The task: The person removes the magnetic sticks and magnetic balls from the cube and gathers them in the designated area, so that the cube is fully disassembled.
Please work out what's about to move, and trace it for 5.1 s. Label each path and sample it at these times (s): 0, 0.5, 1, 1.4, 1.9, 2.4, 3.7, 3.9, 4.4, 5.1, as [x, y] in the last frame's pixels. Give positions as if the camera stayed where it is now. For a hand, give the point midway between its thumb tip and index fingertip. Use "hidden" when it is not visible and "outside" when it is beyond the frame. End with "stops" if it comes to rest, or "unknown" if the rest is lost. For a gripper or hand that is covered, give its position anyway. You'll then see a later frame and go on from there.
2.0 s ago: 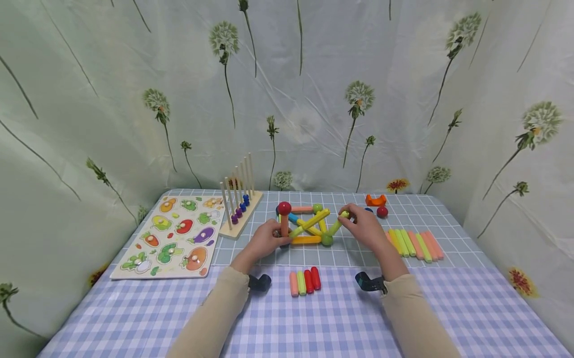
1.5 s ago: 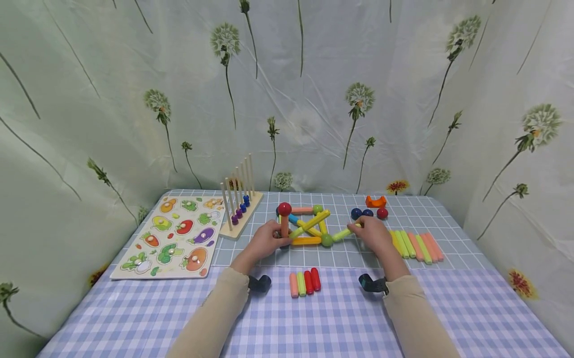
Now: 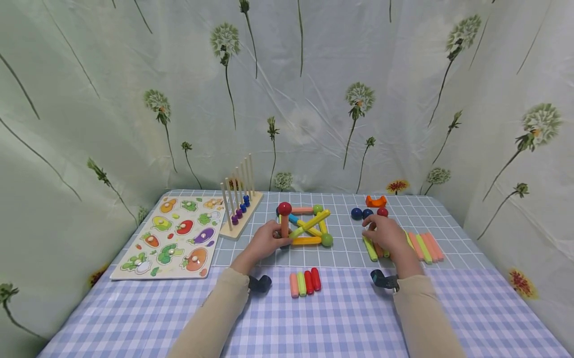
long yellow magnetic stick: [316, 220] [316, 220] [316, 220] [318, 224] [330, 215] [356, 228] [364, 240] stops
right hand: [361, 233] [357, 231] [327, 216] [326, 223] [336, 216] [353, 215] [345, 226] [326, 225] [299, 236] [296, 248]

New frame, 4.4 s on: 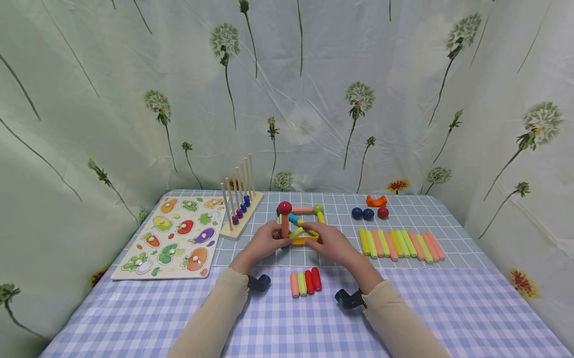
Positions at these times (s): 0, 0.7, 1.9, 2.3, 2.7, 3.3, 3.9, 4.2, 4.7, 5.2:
short light green magnetic stick: [297, 233] [297, 242] [332, 267] [328, 274] [322, 278] stops
red magnetic ball: [284, 208] [284, 208] [284, 208] [284, 208] [284, 208] [289, 212] [293, 213] [294, 217] [300, 223] [303, 221]
long pink magnetic stick: [285, 226] [285, 226] [285, 226] [285, 226] [285, 226] [289, 230] [292, 232] stops
left hand: [289, 240] [289, 242] [290, 242] [290, 242] [290, 242] [293, 243] [294, 230] stops
right hand: [300, 236] [296, 247] [327, 263] [322, 269] [316, 270] [313, 240] [295, 223] [293, 224] [296, 224] [300, 223]

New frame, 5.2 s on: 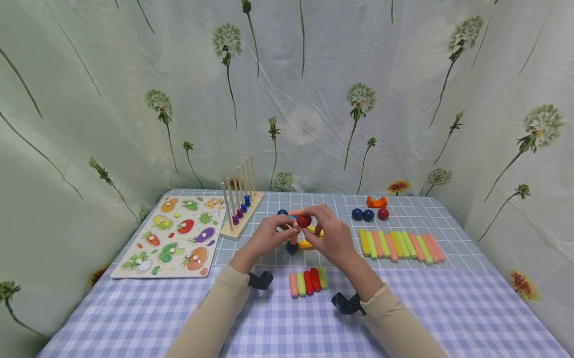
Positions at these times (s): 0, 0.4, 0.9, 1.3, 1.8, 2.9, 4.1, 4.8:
red magnetic ball: [303, 221] [328, 207] [347, 214] [346, 215] hidden [345, 215] stops
long pink magnetic stick: [294, 234] [295, 232] [296, 230] [295, 232] [295, 229] [308, 239] [343, 236] [357, 240]
left hand: [297, 231] [297, 232] [296, 234] [297, 234] [296, 237] [294, 247] stops
right hand: [300, 223] [325, 208] [345, 216] [345, 215] [331, 212] [310, 240] [337, 230] [352, 230]

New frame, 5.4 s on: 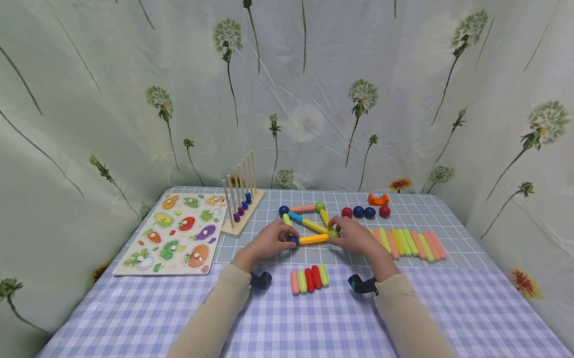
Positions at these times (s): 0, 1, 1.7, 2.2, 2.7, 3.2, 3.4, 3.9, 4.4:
green magnetic ball: [334, 236] [328, 236] [328, 236] [329, 237] [335, 230] [370, 217] [373, 219] [375, 218] [381, 220]
right hand: [327, 236] [318, 240] [319, 241] [321, 243] [329, 231] [367, 216] [374, 220] [379, 217] [354, 212]

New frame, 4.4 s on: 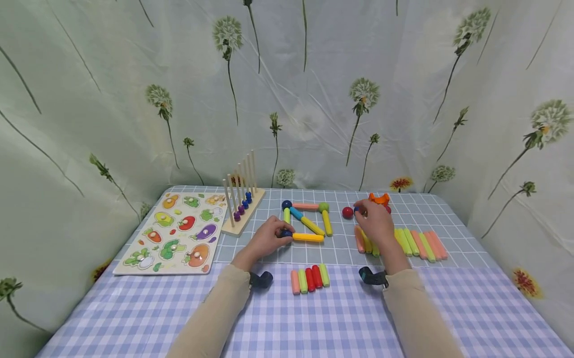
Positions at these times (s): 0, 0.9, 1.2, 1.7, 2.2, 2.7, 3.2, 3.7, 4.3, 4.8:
green magnetic ball: [382, 220] [395, 224] stops
long yellow magnetic stick: [327, 223] [326, 223] [327, 223] [328, 223] [331, 231] [333, 238] [351, 243] [355, 242] stops
right hand: [354, 211] [324, 231] [324, 232] [327, 232] [334, 239] [328, 239] [344, 241] [343, 236] [317, 249] [309, 244]

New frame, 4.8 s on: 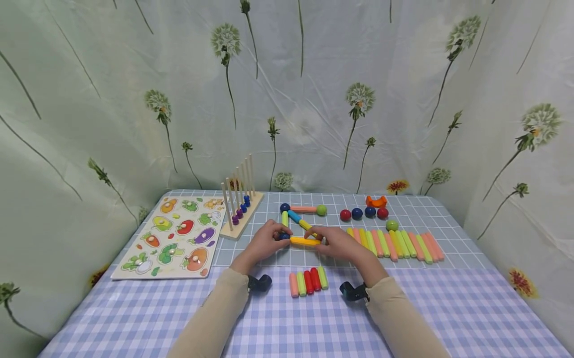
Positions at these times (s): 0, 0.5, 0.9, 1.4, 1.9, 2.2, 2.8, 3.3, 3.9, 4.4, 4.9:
long orange magnetic stick: [305, 242] [306, 245] [332, 242] [340, 234] [343, 236] [342, 240] [340, 241] [345, 241] hidden hidden [343, 229]
right hand: [307, 247] [308, 246] [326, 236] [339, 224] [338, 227] [337, 227] [334, 238] [338, 239] [315, 239] [307, 245] [308, 237]

